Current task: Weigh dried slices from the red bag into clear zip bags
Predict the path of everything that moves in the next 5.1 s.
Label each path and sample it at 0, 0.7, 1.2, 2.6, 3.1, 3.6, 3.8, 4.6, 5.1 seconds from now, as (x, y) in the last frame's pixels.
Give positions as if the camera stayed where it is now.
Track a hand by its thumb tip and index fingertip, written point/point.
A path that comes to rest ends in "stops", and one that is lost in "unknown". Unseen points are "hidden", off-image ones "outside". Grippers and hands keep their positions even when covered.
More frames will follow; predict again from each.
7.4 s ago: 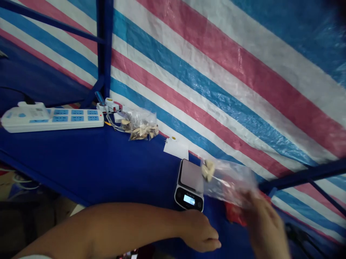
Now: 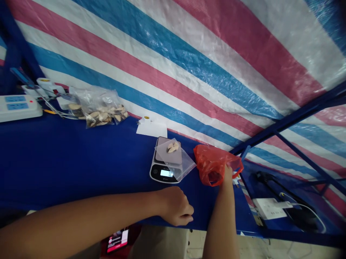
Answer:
red plastic bag: (216, 164) (222, 170) stops
pale dried slice: hidden (212, 192) (190, 178) hidden hidden hidden hidden hidden hidden
left hand: (189, 220)/(181, 215) (162, 134)/(154, 143) (160, 137)/(154, 144) (144, 126)/(145, 132) (145, 127)/(146, 133) (146, 129)/(146, 134) stops
right hand: (221, 159)/(218, 162) (211, 191)/(206, 197) (191, 180)/(189, 187) unknown

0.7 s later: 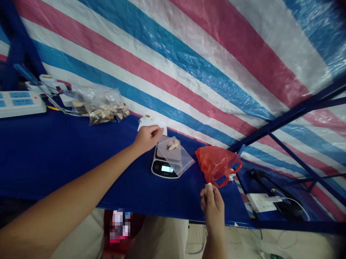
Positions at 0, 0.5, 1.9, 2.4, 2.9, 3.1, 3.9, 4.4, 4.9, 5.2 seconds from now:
pale dried slice: (209, 186) (190, 173) hidden hidden hidden hidden hidden hidden hidden hidden
left hand: (164, 131)/(156, 139) (161, 134)/(156, 141) (146, 124)/(147, 130) (147, 125)/(148, 131) (148, 126)/(148, 131) (148, 126)/(148, 131) (148, 126)/(148, 132) (150, 127)/(149, 132) stops
right hand: (209, 184)/(204, 191) (191, 175)/(188, 182) unknown

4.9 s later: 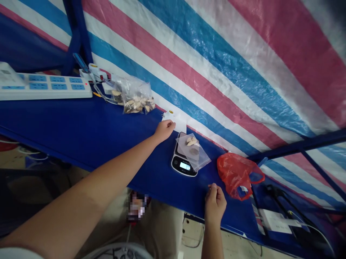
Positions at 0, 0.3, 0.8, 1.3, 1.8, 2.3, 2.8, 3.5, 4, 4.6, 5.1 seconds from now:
pale dried slice: hidden hidden hidden (215, 191) (215, 189) (211, 188) (208, 182) (204, 177) (201, 166) hidden hidden
left hand: (175, 124)/(173, 129) (175, 124)/(173, 129) (173, 122)/(171, 128) (173, 122)/(171, 128) (174, 123)/(173, 129) (174, 123)/(173, 130) (175, 124)/(173, 130) (182, 132)/(173, 137) (181, 130)/(173, 137) (174, 122)/(172, 130) (173, 121)/(171, 129)
right hand: (213, 183)/(208, 187) (212, 183)/(207, 188) (211, 183)/(206, 188) (215, 190)/(213, 184) (213, 188)/(215, 186) (215, 187)/(216, 184) (211, 184)/(213, 186) (210, 177)/(210, 176) (205, 167)/(206, 168) (208, 170)/(207, 173) (208, 171)/(206, 172)

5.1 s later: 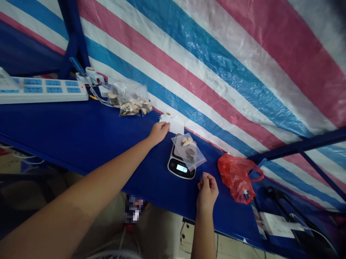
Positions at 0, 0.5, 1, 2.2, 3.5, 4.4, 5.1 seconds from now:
clear zip bag: (189, 150) (189, 150) (189, 150) (203, 149) (193, 150) stops
left hand: (170, 123)/(168, 131) (170, 124)/(169, 132) (170, 124)/(169, 132) (169, 124)/(168, 132) (170, 123)/(164, 123) (172, 129)/(163, 133) (173, 130)/(163, 133)
right hand: (205, 173)/(204, 174) (206, 174)/(207, 178) (206, 174)/(207, 177) (222, 145)/(215, 143) (208, 180)/(213, 184) (210, 182)/(217, 200) (210, 182)/(217, 199)

